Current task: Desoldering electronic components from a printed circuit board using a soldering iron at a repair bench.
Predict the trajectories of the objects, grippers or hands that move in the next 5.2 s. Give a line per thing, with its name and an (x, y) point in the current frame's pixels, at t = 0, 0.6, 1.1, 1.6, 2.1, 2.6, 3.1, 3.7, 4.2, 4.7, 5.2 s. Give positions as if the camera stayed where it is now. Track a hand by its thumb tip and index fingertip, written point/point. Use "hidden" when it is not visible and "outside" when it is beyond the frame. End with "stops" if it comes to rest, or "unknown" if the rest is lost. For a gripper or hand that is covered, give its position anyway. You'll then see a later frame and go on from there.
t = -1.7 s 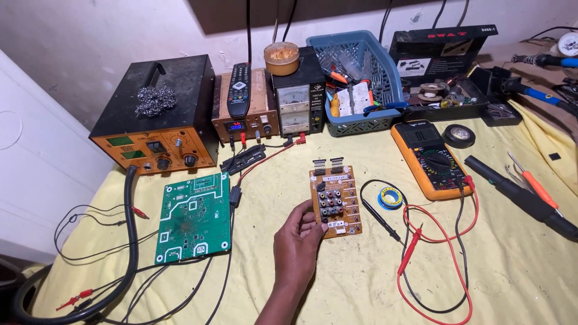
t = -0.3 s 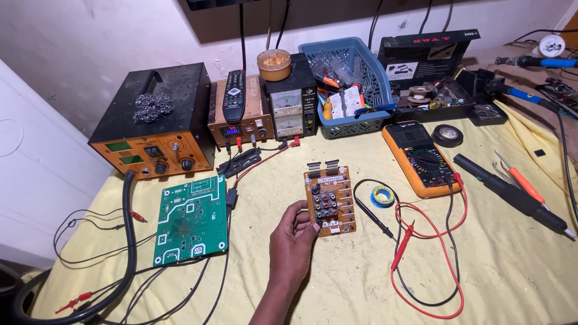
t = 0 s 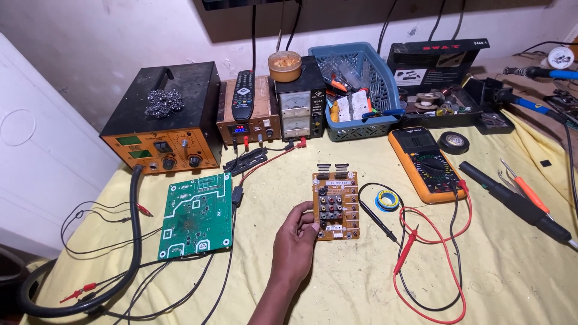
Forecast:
small brown and green circuit board with RCA jacks: (336, 207) (333, 218) (342, 225) (355, 239) (348, 227) (321, 229) (328, 233) (336, 227) (329, 197) stops
left hand: (316, 224)/(318, 204) (305, 227)/(313, 207) (327, 254)/(310, 206) (327, 249)/(335, 224) (363, 245)/(342, 213) (297, 222)/(329, 214) (304, 223)/(325, 218) (313, 225)/(321, 210) (329, 226)/(303, 182) (330, 227)/(309, 193) (330, 229)/(308, 196)
right hand: (401, 316)/(398, 304) (354, 278)/(350, 274) (353, 263)/(352, 268) (358, 261)/(358, 248) (366, 269)/(354, 245) (359, 264)/(353, 245) (355, 266)/(346, 262) (360, 262)/(356, 250) (352, 227)/(352, 216) stops

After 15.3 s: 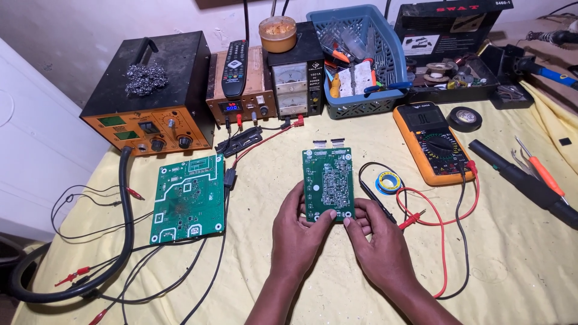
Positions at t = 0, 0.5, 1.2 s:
left hand: (332, 211)/(313, 180) (343, 221)/(305, 180) (342, 217)/(305, 181)
right hand: (347, 220)/(348, 208) (348, 221)/(348, 208) (351, 216)/(347, 196)

